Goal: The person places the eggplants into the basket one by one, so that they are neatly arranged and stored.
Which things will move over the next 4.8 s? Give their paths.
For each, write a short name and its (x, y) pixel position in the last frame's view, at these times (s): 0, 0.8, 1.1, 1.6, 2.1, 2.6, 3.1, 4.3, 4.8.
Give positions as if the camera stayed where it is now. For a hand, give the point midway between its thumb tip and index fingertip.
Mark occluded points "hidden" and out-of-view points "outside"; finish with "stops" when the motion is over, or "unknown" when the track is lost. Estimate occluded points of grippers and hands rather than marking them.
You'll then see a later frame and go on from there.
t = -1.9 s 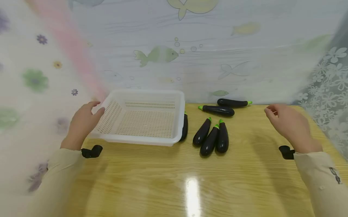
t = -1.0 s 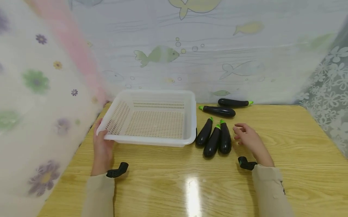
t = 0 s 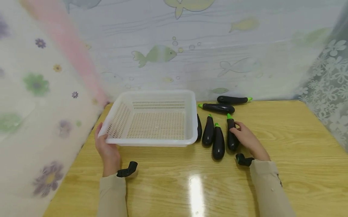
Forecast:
dark eggplant with green stem: (232, 133) (237, 128) (235, 123) (228, 111) (212, 109) (196, 108) (188, 110) (180, 120) (179, 121)
left hand: (103, 129) (97, 129) (97, 131) (96, 133) (98, 131) (100, 133) stops
right hand: (231, 124) (239, 118) (239, 113) (232, 102) (216, 102) (196, 104) (186, 107) (175, 123) (174, 123)

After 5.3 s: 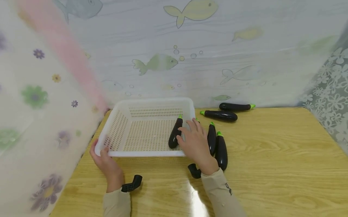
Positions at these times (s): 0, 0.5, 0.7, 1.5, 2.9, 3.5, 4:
right hand: (177, 133) (178, 131) (180, 129) (204, 125) (218, 137) (216, 141) (216, 139)

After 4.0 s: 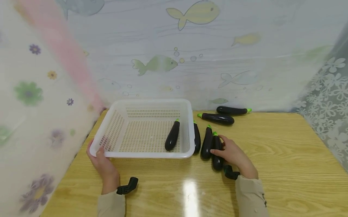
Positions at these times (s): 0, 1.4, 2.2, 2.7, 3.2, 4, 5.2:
dark eggplant with green stem: (217, 152) (219, 139) (217, 137) (219, 134) (215, 130) (204, 127) (186, 124)
right hand: (213, 142) (218, 131) (217, 129) (219, 125) (216, 121) (206, 121) (184, 121)

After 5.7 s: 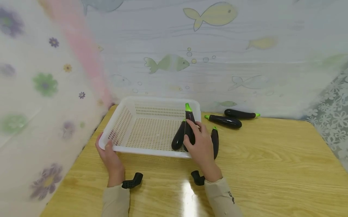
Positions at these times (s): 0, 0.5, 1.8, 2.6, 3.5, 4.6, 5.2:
dark eggplant with green stem: (190, 128) (185, 136) (169, 134) stops
dark eggplant with green stem: (215, 143) (215, 143) (215, 143) (215, 143) (215, 143) (215, 143) (225, 133)
right hand: (184, 128) (185, 131) (186, 131) (199, 127) (209, 130) (195, 138) (197, 136)

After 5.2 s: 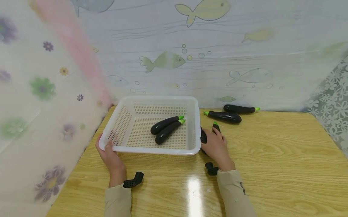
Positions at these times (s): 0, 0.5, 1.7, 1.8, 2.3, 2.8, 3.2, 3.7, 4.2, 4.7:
dark eggplant with green stem: (204, 136) (209, 132) (217, 125) (215, 126) (217, 129) (212, 133) (208, 126) (189, 110) (171, 107) (156, 111)
dark eggplant with green stem: (217, 130) (220, 129) (213, 150) stops
right hand: (196, 134) (207, 130) (220, 120) (220, 120) (225, 116) (224, 115) (218, 109) (200, 95) (183, 95) (168, 103)

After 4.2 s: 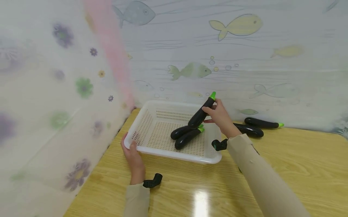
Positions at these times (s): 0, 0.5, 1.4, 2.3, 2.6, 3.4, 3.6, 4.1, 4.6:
dark eggplant with green stem: (201, 113) (185, 116) (183, 130) (175, 139) stops
right hand: (206, 103) (190, 109) (181, 119) (182, 127) (181, 127) (195, 118) (204, 119) (235, 135) (246, 132)

